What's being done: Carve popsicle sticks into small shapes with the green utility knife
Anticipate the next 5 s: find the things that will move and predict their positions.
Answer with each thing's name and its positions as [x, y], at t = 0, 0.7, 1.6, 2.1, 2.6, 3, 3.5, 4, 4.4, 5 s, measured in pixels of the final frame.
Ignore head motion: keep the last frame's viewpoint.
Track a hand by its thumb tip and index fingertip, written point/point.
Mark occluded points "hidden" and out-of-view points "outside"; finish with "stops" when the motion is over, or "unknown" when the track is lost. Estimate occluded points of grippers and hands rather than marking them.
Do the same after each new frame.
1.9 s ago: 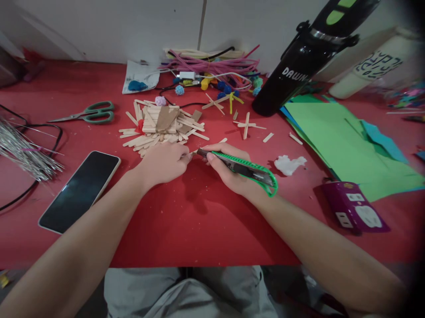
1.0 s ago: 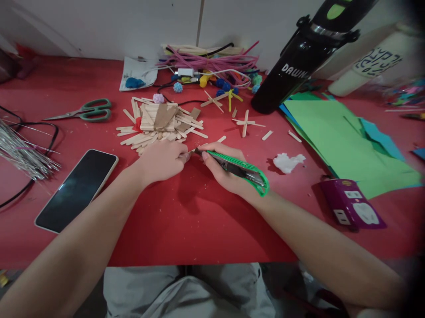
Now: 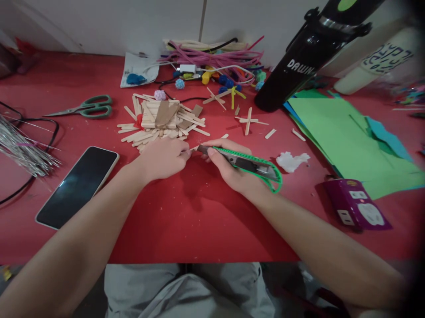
green utility knife: [242, 163] [237, 164] [235, 165] stops
wooden popsicle stick: [195, 148] [192, 148] [193, 149] [199, 143] [199, 142] [200, 143] [199, 143] [200, 143] [200, 145] [190, 141]
left hand: [188, 152]/[181, 163] [186, 152]/[179, 162] [187, 152]/[180, 162] [188, 153]/[180, 162] [187, 151]/[180, 162] [187, 152]/[181, 162] [189, 152]/[180, 162] [187, 153]/[180, 162] [186, 153]/[181, 162] [182, 146]/[179, 156]

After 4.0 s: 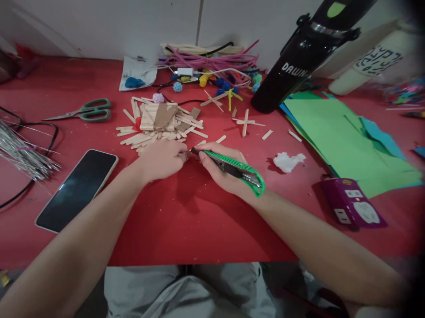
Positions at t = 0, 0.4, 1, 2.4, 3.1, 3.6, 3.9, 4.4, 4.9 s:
green utility knife: [230, 169] [230, 168] [232, 169] [231, 175] [227, 178] [227, 181] [238, 177] [234, 180] [244, 173]
wooden popsicle stick: [198, 145] [198, 146] [189, 143] [201, 106] [199, 104] [198, 104] [195, 104] [209, 108] [203, 107]
left hand: [185, 155]/[179, 164] [184, 155]/[180, 163] [180, 148]/[177, 158] [183, 125]/[176, 144] [180, 122]/[176, 142] [182, 122]/[179, 142] [180, 121]/[172, 139] [188, 129]/[181, 146] [185, 127]/[175, 143]
right hand: [200, 155]/[195, 154] [200, 156]/[195, 155] [201, 157]/[196, 155] [188, 172]/[192, 147] [192, 170]/[202, 151] [189, 174]/[203, 156] [201, 156]/[202, 153] [194, 168]/[206, 156] [205, 150]/[211, 145]

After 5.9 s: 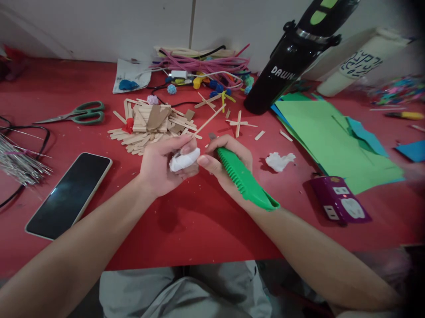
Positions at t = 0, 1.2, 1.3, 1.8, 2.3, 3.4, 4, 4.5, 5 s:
green utility knife: [242, 178] [242, 186] [242, 185] [242, 178] [233, 186] [231, 180] [231, 177] [224, 176] [222, 180]
wooden popsicle stick: [209, 121] [213, 128] [213, 128] [210, 122] [210, 122] [204, 116] [197, 114] [204, 124] [195, 118]
white tissue wad: [185, 160] [185, 164] [185, 163] [182, 160] [186, 160] [183, 155] [190, 151] [194, 156] [185, 156]
left hand: [190, 135]/[180, 154] [196, 139]/[186, 158] [195, 141]/[187, 159] [190, 132]/[178, 152] [191, 133]/[179, 151] [186, 131]/[178, 147] [189, 131]/[189, 146] [201, 140]/[194, 153] [191, 131]/[188, 146]
right hand: [195, 160]/[209, 158] [197, 156]/[203, 157] [197, 158]/[203, 158] [200, 156]/[204, 158] [186, 175]/[202, 160] [190, 165]/[194, 153] [188, 164]/[197, 149] [185, 169]/[197, 154] [182, 177]/[192, 151]

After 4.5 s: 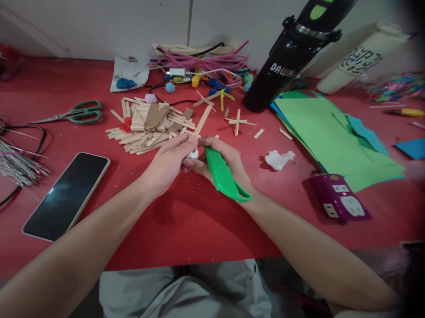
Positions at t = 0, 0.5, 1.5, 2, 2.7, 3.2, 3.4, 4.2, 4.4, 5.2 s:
green utility knife: [222, 175] [220, 178] [248, 178] [252, 169] [244, 206] [231, 222] [240, 225] [260, 199] [264, 191] [268, 190]
wooden popsicle stick: [202, 122] [193, 117] [203, 108] [208, 114] [203, 110] [204, 104] [206, 109] [216, 122] [214, 117] [220, 130]
white tissue wad: [193, 155] [183, 155] [179, 160] [181, 163] [181, 162] [178, 165] [181, 165] [178, 170] [176, 169] [179, 176]
left hand: [199, 139]/[192, 152] [189, 130]/[186, 145] [191, 129]/[183, 149] [199, 133]/[190, 154] [197, 130]/[190, 151] [197, 122]/[181, 154] [196, 126]/[183, 154] [202, 139]/[183, 162] [197, 136]/[181, 161] [206, 145]/[187, 169]
right hand: [183, 168]/[195, 153] [179, 176]/[190, 149] [193, 157]/[195, 160] [194, 155]/[199, 158] [193, 164]/[196, 167] [187, 178]/[187, 176] [192, 174]/[194, 173] [195, 175]/[199, 174] [197, 172]/[202, 170] [198, 179]/[200, 179]

